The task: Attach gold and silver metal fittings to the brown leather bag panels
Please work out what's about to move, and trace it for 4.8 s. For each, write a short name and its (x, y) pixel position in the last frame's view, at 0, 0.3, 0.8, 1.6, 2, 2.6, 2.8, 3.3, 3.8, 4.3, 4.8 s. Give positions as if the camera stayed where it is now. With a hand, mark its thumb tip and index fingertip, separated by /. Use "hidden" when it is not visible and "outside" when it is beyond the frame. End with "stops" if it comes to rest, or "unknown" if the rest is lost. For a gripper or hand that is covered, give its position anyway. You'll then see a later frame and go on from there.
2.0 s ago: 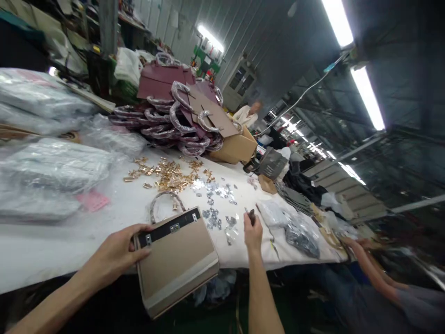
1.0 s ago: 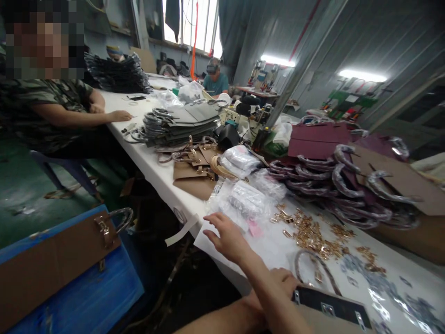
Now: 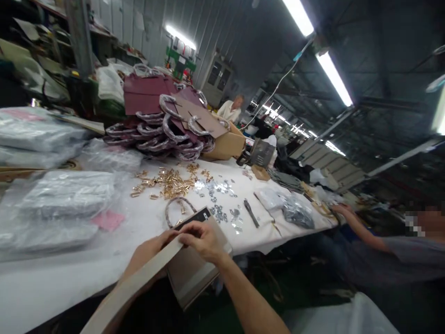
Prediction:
bag panel with beige lining and black strip: (194, 252) (197, 259) (199, 260) (200, 255) (198, 257) (196, 255) (194, 256) (194, 262) stops
long off-white tape strip: (132, 286) (153, 288) (142, 299) (146, 299) (150, 299) (156, 298) (155, 300) (152, 298) (151, 293) (156, 277) (150, 265)
right hand: (175, 240)/(177, 236) (188, 237)/(191, 235) (188, 238)/(187, 237) (212, 219)/(211, 219) (206, 217)/(207, 217) (209, 223)/(202, 218) (205, 228)/(201, 217) (178, 238)/(175, 237) (182, 241)/(178, 245) (176, 242)/(176, 244) (170, 243)/(170, 245)

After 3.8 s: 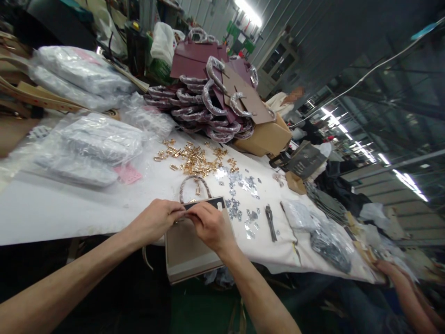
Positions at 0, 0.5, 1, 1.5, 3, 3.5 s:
long off-white tape strip: (146, 257) (152, 244) (150, 230) (146, 235) (167, 231) (143, 248)
left hand: (185, 214)/(187, 222) (182, 200)/(177, 206) (172, 198)/(170, 201) (172, 198)/(171, 202) (184, 222)/(187, 226) (187, 212)/(185, 219)
right hand: (189, 221)/(183, 223) (182, 219)/(181, 222) (177, 217)/(175, 219) (176, 223)/(170, 217) (187, 218)/(183, 220) (207, 226)/(204, 227)

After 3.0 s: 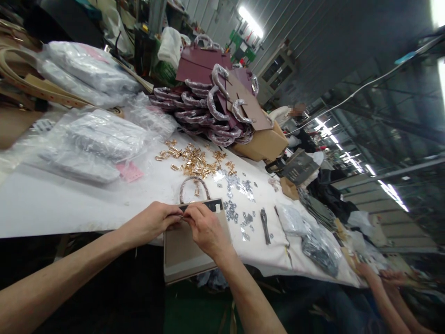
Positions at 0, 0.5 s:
long off-white tape strip: (167, 228) (143, 243)
left hand: (184, 220)/(186, 224) (188, 211)/(184, 217)
right hand: (187, 216)/(183, 218) (206, 225)/(203, 225)

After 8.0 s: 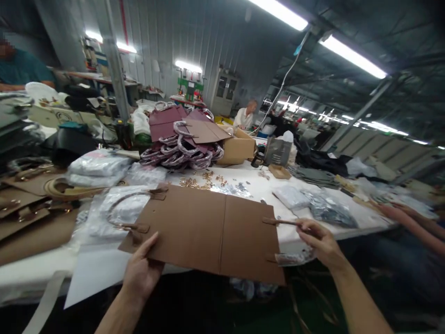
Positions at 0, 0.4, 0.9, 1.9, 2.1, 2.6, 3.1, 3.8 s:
long off-white tape strip: (47, 302) (47, 302) (47, 302) (18, 318) (23, 319) (32, 310) (33, 312) (44, 305)
brown leather bag panel with handles: (212, 232) (230, 235) (243, 235) (237, 232) stops
thin clear tape roll: hidden hidden hidden (10, 303) (3, 304) (5, 319) outside outside
left hand: (158, 237)/(156, 226) (201, 247)/(196, 241) (209, 250)/(206, 268) (1, 311)/outside (19, 300)/(2, 297) (3, 304)/(9, 310) (12, 288)/(18, 296) outside
right hand: (302, 232)/(304, 233) (289, 217)/(289, 216) (289, 212)/(289, 211) (50, 284)/(35, 283) (45, 276)/(25, 276) (51, 269)/(42, 267) (46, 270)/(38, 268) outside

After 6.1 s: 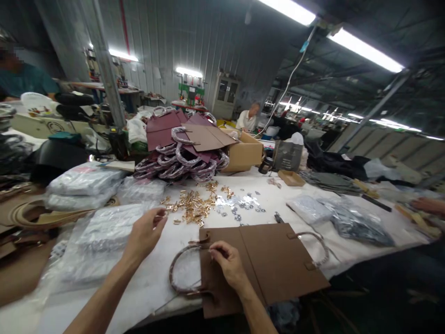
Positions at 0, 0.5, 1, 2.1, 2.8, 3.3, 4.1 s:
gold metal lock fitting: hidden (180, 208) (180, 228) hidden (215, 278) (219, 281) (220, 293)
left hand: (166, 219)/(165, 213) (181, 209)/(180, 212) (180, 224)/(180, 228) unknown
right hand: (211, 252)/(210, 253) (218, 247)/(217, 247) (213, 251)/(212, 252) (221, 257)/(220, 255) (222, 290)/(222, 291) (227, 287)/(227, 278) (231, 304)/(226, 296)

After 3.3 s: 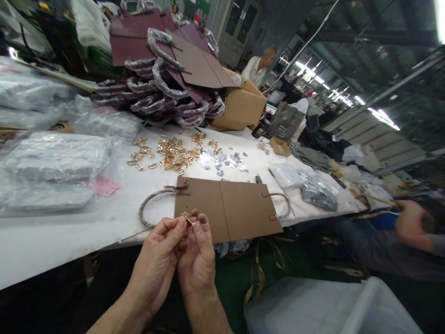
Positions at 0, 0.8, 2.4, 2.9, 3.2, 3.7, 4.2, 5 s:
gold metal lock fitting: (188, 220) (188, 230) (194, 256) (196, 266) (202, 272) (204, 232) (192, 203) (192, 204)
left hand: (188, 223)/(183, 226) (185, 229)/(188, 231) (191, 265)/(194, 254) (193, 275)/(197, 262) unknown
right hand: (196, 225)/(198, 218) (197, 239)/(192, 232) (199, 258)/(198, 255) (202, 266)/(198, 260) (212, 268)/(203, 267) (207, 226)/(206, 228) (199, 204)/(195, 204) (199, 207)/(191, 203)

